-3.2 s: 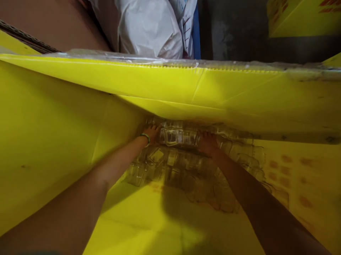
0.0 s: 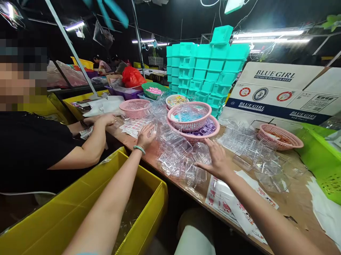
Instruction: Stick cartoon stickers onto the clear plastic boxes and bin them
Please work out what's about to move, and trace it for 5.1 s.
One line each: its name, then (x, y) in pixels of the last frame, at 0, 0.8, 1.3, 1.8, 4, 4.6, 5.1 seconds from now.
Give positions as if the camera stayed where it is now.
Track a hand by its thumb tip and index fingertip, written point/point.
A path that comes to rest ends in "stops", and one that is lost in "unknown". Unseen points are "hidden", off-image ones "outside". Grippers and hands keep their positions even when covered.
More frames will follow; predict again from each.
stack of clear plastic boxes: (178, 144) (172, 140) stops
right hand: (194, 161)/(201, 137) (142, 156)/(142, 156) (174, 178)/(171, 168) (216, 167)/(214, 149) outside outside outside

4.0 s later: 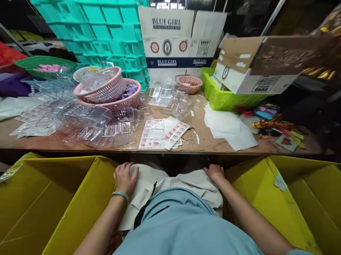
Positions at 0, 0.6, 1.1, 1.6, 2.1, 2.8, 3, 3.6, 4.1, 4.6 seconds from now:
partly used cartoon sticker sheet: (174, 132) (174, 132) (174, 132) (174, 132) (174, 132) (172, 130) (169, 129) (168, 128) (168, 131) (164, 133)
clear plastic box: (156, 132) (156, 132) (156, 132) (156, 126) (192, 127) (197, 117) stops
cartoon sticker: hidden hidden hidden hidden hidden hidden hidden hidden (172, 129) (185, 112)
left hand: (138, 168)/(134, 165) (138, 197)/(135, 204) (154, 173)/(156, 173) (159, 128)/(160, 128) (174, 125)/(174, 127) (163, 131)/(161, 128) (160, 131)/(159, 140) (170, 128)/(172, 132) (170, 129)/(171, 131) (160, 135)/(169, 143)
right hand: (204, 169)/(207, 167) (213, 202)/(214, 205) (200, 157)/(200, 161) (175, 138)/(174, 129) (189, 129)/(191, 120) (177, 143)/(174, 134) (171, 146)/(165, 144) (175, 133)/(173, 127) (174, 132)/(172, 129) (185, 117)/(183, 114)

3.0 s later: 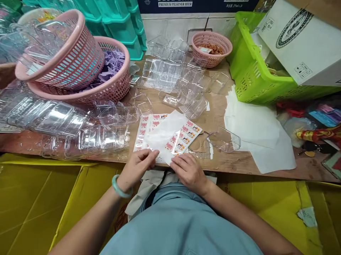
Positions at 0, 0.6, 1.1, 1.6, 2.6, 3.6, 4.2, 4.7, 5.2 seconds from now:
partly used cartoon sticker sheet: (173, 137) (172, 135) (171, 138) (166, 138) (164, 136) stops
clear plastic box: (224, 141) (224, 141) (224, 141) (224, 141) (235, 141) (188, 142) (183, 143) stops
cartoon sticker: hidden hidden (178, 146) (204, 127) (256, 130) (190, 141) (185, 141) stops
left hand: (159, 151)/(158, 163) (175, 150)/(178, 152) (175, 149)/(176, 147) (159, 153)/(173, 166) (229, 135)/(227, 128) (177, 139)/(178, 129) (176, 139)/(178, 129) (176, 139)/(178, 129) (184, 143)/(180, 131)
right hand: (175, 169)/(167, 166) (182, 157)/(180, 148) (181, 151)/(177, 147) (202, 138)/(200, 131) (236, 143)/(259, 132) (196, 138)/(195, 140) (189, 139)/(189, 141) (189, 138)/(189, 140) (193, 140)/(194, 141)

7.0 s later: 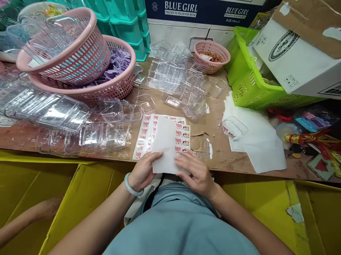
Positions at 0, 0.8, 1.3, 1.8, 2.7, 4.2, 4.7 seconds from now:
partly used cartoon sticker sheet: (170, 147) (171, 150) (175, 145) (173, 137) stops
clear plastic box: hidden hidden hidden hidden (204, 103) (253, 144) (206, 142)
cartoon sticker: hidden hidden (202, 139) (183, 145) (241, 113) (255, 110) (237, 125)
left hand: (164, 151)/(168, 150) (170, 150)/(175, 149) (164, 150)/(163, 151) (176, 147)/(180, 144) (197, 108)/(195, 99) (215, 117)/(211, 119) (187, 141)/(187, 130)
right hand: (178, 170)/(173, 161) (182, 154)/(181, 143) (207, 134)/(202, 132) (181, 157)/(182, 144) (210, 124)/(225, 113) (242, 164)/(232, 119) (226, 132)/(225, 127)

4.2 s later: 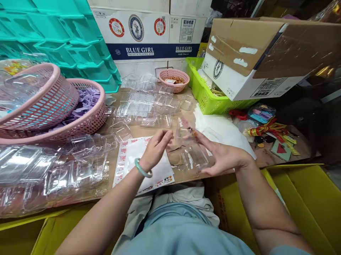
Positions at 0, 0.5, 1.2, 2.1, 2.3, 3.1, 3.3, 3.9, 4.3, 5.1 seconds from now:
partly used cartoon sticker sheet: (149, 161) (149, 161) (149, 161) (149, 161) (149, 161) (149, 161) (149, 161) (149, 161) (142, 166) (146, 177)
clear plastic box: (193, 154) (176, 157) (170, 159) (170, 159) (169, 159) (172, 156) (175, 159) (217, 131) stops
cartoon sticker: (189, 127) (190, 138) (173, 157) (171, 157) (171, 157) (176, 157) (177, 164) (217, 131) (215, 133) (215, 133)
left hand: (175, 134)/(177, 135) (159, 159)/(160, 148) (159, 162)/(159, 150) (161, 162)/(160, 150) (163, 160)/(162, 151) (167, 162)/(163, 152) (173, 165)/(171, 152) (155, 169)/(156, 161) (134, 167)/(123, 154) (144, 173)/(152, 168)
right hand: (204, 170)/(188, 133) (186, 145)/(188, 140) (170, 157)/(173, 161) (168, 156)/(173, 160) (168, 156)/(173, 160) (175, 153)/(182, 144) (183, 158)/(181, 147) (203, 139)/(213, 129) (154, 190)/(150, 180) (157, 210)/(149, 204)

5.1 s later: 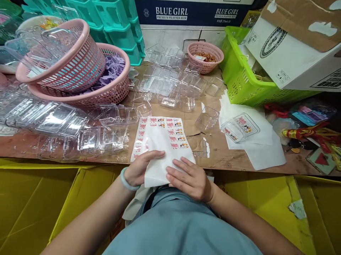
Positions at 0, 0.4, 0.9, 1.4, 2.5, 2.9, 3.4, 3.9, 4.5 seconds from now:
partly used cartoon sticker sheet: (168, 156) (169, 153) (171, 154) (174, 152) (174, 153) (177, 149) (183, 145) stops
clear plastic box: (207, 120) (207, 120) (207, 120) (207, 120) (207, 120) (207, 120) (207, 120) (207, 120) (198, 128)
cartoon sticker: hidden hidden hidden hidden hidden (201, 136) (183, 146) (232, 126) (238, 109)
left hand: (164, 151)/(171, 149) (172, 154)/(175, 146) (174, 152)/(175, 143) (173, 151)/(175, 143) (177, 147)/(179, 143) (172, 148)/(172, 142) (181, 146)/(185, 147) (189, 140)/(190, 136) (190, 126)/(194, 123)
right hand: (173, 187)/(166, 180) (176, 155)/(179, 141) (183, 149)/(179, 142) (179, 151)/(177, 142) (183, 148)/(179, 144) (210, 132)/(207, 131) (181, 158)/(180, 147) (226, 130)/(230, 125) (210, 122)/(236, 110)

